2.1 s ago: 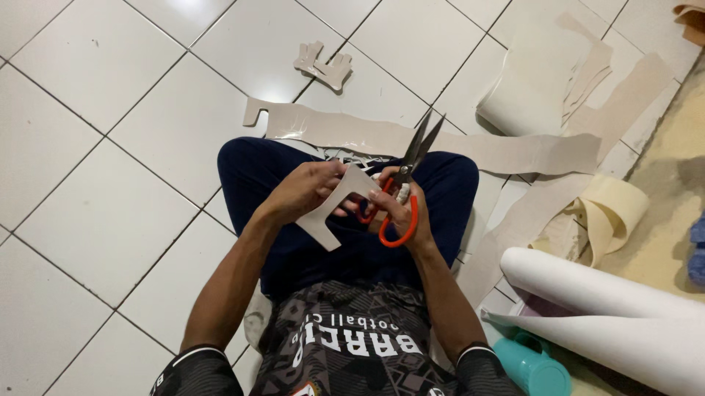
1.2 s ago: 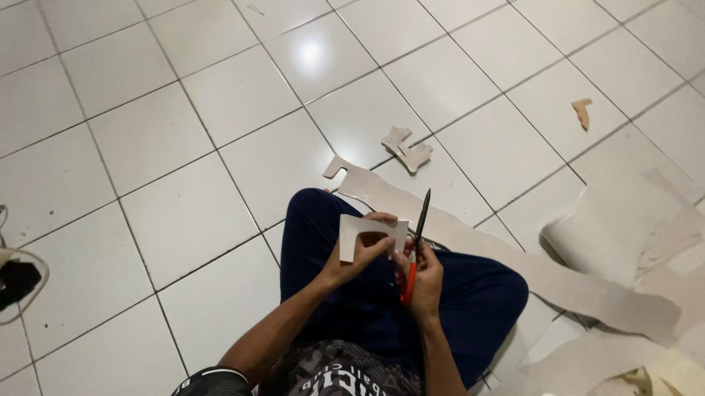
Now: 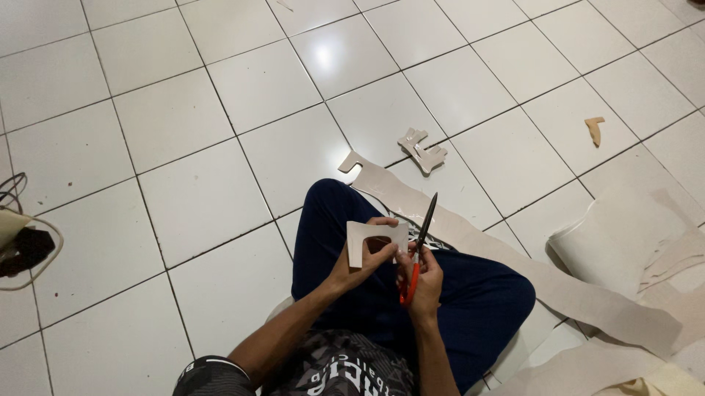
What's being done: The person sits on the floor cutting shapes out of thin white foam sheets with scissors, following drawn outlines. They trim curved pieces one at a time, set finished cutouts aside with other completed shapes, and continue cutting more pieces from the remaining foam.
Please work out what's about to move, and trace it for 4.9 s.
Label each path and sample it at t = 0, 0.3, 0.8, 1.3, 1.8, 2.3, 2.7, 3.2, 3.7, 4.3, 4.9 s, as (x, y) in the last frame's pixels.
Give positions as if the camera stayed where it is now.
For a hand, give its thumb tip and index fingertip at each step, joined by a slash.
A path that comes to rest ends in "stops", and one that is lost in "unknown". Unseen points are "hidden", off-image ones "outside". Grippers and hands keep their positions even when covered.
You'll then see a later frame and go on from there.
orange-handled scissors: (419, 251) (419, 254) (418, 271) (419, 273) (421, 275) (426, 275) stops
U-shaped white foam piece: (374, 230) (377, 222) (380, 189) (389, 202) (390, 205) (395, 232) (396, 239) (401, 250) (399, 230) (404, 220) (434, 206)
left hand: (397, 247)/(396, 224) (398, 237)/(398, 213) (403, 209)/(402, 179) (413, 222)/(411, 193) (415, 227)/(415, 199) (416, 241)/(418, 228) (419, 243)/(416, 232) (422, 255)/(421, 243) (419, 247)/(419, 227) (426, 250)/(424, 229) (422, 241)/(428, 209)
right hand: (401, 251)/(402, 246) (402, 255)/(404, 249) (411, 274)/(401, 264) (411, 275)/(402, 259) (412, 273)/(403, 282) (415, 274)/(403, 260) (416, 275)/(400, 270) (417, 274)/(408, 273) (424, 277)/(412, 274) (422, 271)/(414, 262) (423, 278)/(411, 278)

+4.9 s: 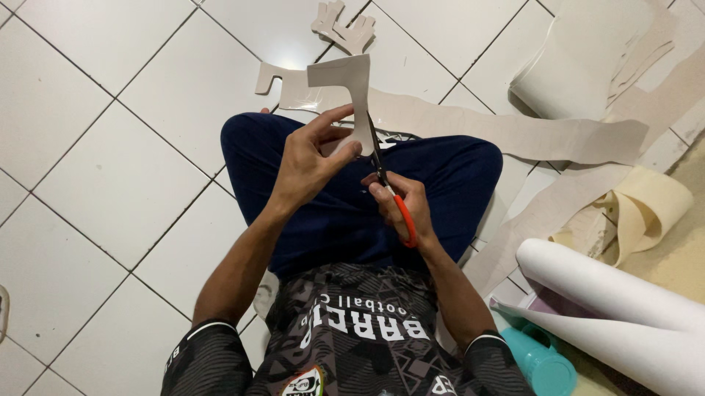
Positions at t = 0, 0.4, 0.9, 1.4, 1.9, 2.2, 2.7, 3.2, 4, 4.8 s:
orange-handled scissors: (383, 179) (381, 179) (386, 181) (385, 183) (392, 192) (389, 193) (389, 179) (389, 170) (388, 182) (381, 169)
U-shaped white foam piece: (359, 101) (366, 113) (368, 118) (368, 130) (373, 139) (365, 152) (378, 167) (383, 175) (350, 174) (333, 158)
left hand: (358, 147)/(355, 107) (359, 139)/(359, 123) (364, 146)/(364, 129) (364, 141)/(361, 114) (372, 153)/(365, 125) (351, 126)/(345, 105) (367, 148)/(364, 131) (373, 155)/(373, 138) (351, 151)/(347, 115) (356, 149)/(335, 110)
right hand: (375, 184)/(366, 185) (372, 184)/(362, 178) (374, 184)/(363, 188) (366, 183)/(364, 187) (372, 182)/(363, 182) (368, 188)/(365, 196) (370, 180)/(359, 179) (371, 175)/(365, 174) (376, 188)/(371, 190) (370, 169)/(357, 167)

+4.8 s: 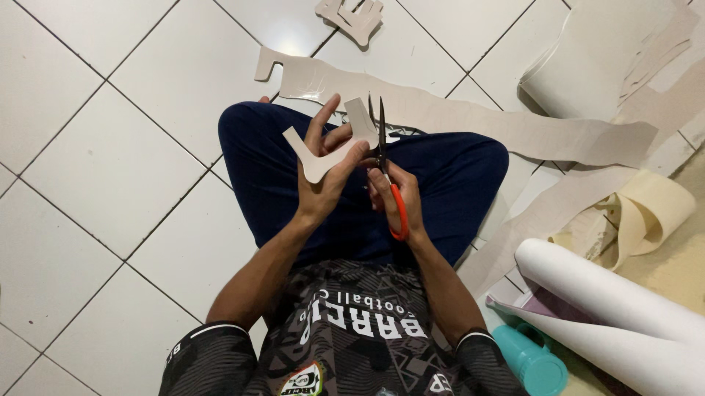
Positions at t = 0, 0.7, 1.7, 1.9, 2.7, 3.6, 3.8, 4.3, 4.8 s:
orange-handled scissors: (384, 169) (384, 176) (395, 175) (396, 174) (384, 158) (389, 145) (390, 145) (387, 153) (372, 181)
U-shaped white foam piece: (336, 156) (330, 137) (351, 156) (351, 154) (325, 19) stops
long white foam strip: (463, 117) (463, 117) (463, 117) (463, 117) (461, 105) (477, 101) (477, 101) (477, 109) (479, 109)
left hand: (360, 150)/(340, 107) (357, 132)/(361, 116) (375, 144)/(377, 129) (378, 143)/(378, 127) (302, 37)/(274, 31) (352, 50)/(353, 61) (350, 44)/(353, 54) (350, 67)/(353, 65) (347, 105)/(346, 95)
right hand: (374, 170)/(360, 166) (374, 183)/(369, 187) (389, 174)/(378, 191) (388, 172)/(379, 193) (383, 150)/(370, 166) (390, 134)/(370, 150) (389, 133)/(370, 150) (386, 142)/(368, 158) (372, 179)/(351, 178)

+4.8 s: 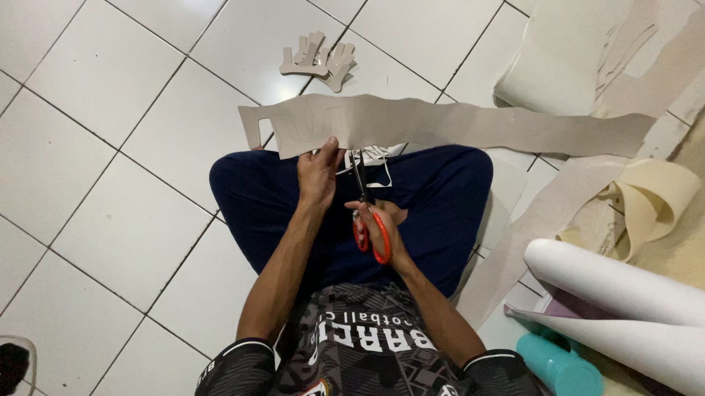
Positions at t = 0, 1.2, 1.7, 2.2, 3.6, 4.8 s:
orange-handled scissors: (366, 206) (356, 194) (358, 191) (354, 203) (368, 198) (371, 195)
long white foam strip: (454, 123) (452, 132) (451, 131) (485, 135) stops
white foam piece with drawn outline: hidden hidden hidden (307, 121) (358, 132) (361, 163)
left hand: (331, 139)/(329, 130) (333, 160)/(330, 154) (336, 164)/(332, 159) (307, 149)/(307, 135) (336, 148)/(331, 121) (344, 159)/(347, 152)
right hand: (364, 204)/(346, 206) (356, 194)/(340, 201) (355, 189)/(341, 200) (355, 205)/(340, 216) (364, 202)/(351, 200) (361, 200)/(352, 202)

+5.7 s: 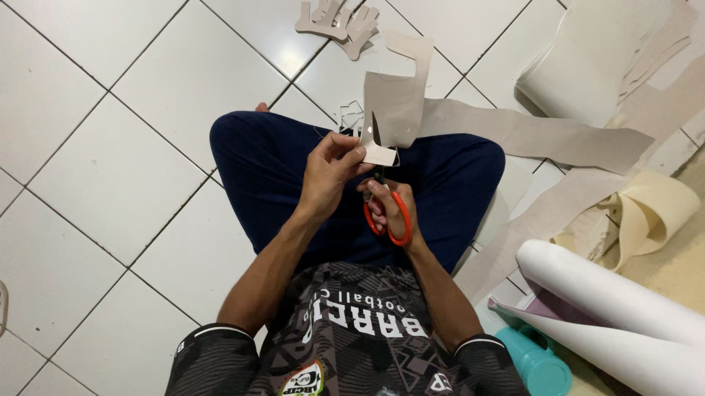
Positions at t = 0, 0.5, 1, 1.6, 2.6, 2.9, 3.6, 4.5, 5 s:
orange-handled scissors: (380, 177) (374, 178) (374, 180) (370, 188) (366, 181) (361, 180) (338, 194) (393, 152) (384, 168)
white foam piece with drawn outline: (376, 128) (364, 129) (362, 133) (353, 142) (361, 158) (366, 150) (311, 164) (323, 190) (317, 112)
left hand: (362, 149)/(360, 145) (357, 136)/(357, 110) (358, 144)/(356, 117) (338, 125)/(342, 108) (335, 143)/(337, 131) (337, 151)/(336, 139) (294, 125)/(300, 124) (339, 152)/(346, 157) (348, 127)/(334, 95)
right hand: (373, 182)/(361, 194) (365, 185)/(354, 178) (364, 181)/(355, 188) (358, 190)/(348, 184) (358, 183)/(348, 191) (354, 183)/(343, 193) (331, 196)/(319, 199) (364, 165)/(371, 153) (370, 177)/(372, 167)

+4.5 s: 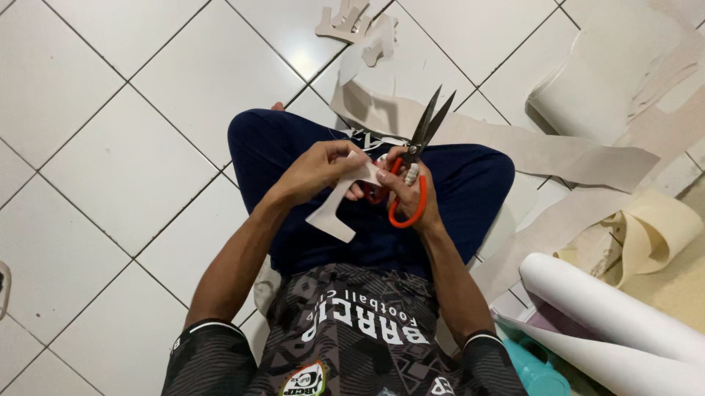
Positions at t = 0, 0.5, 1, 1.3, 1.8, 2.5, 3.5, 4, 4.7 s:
orange-handled scissors: (411, 160) (399, 175) (388, 181) stops
white foam piece with drawn outline: (339, 192) (338, 116) (338, 119) (341, 121) (343, 139) (357, 163) (348, 132) (370, 113) (377, 123)
left hand: (358, 157)/(363, 162) (367, 133)/(356, 100) (369, 138)/(361, 105) (374, 141)/(364, 107) (369, 136)/(367, 123) (381, 154)/(377, 146) (371, 152)/(366, 131) (365, 141)/(365, 118) (373, 151)/(374, 128)
right hand: (381, 171)/(388, 159) (386, 183)/(387, 173) (379, 184)/(372, 178) (380, 185)/(372, 183) (383, 190)/(375, 191) (386, 184)/(377, 194) (387, 189)/(379, 191) (384, 190)/(377, 182) (385, 189)/(377, 194)

